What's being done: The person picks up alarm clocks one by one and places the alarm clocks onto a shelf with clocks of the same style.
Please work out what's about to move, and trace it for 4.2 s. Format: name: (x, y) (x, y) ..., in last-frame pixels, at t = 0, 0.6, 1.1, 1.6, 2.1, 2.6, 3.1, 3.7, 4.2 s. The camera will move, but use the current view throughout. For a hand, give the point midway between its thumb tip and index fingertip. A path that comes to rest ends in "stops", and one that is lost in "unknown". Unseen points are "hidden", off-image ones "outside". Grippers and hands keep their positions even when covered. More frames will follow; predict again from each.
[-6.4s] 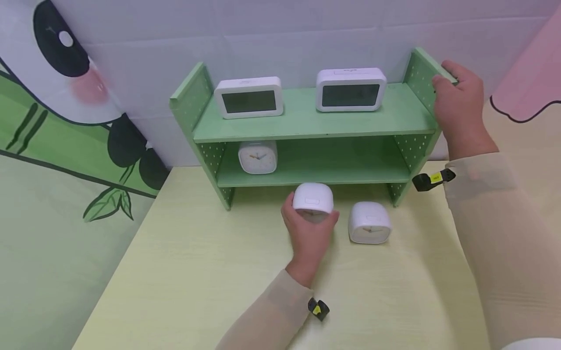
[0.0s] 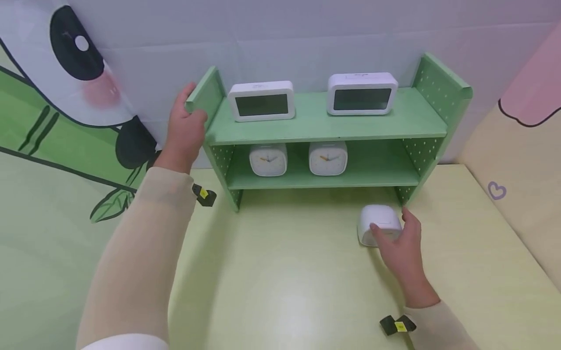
small white square analog alarm clock: (379, 226) (380, 224) (377, 222) (379, 220) (381, 218) (393, 195) (397, 168) (386, 157) (382, 156)
right hand: (381, 216) (373, 225) (368, 221) unknown

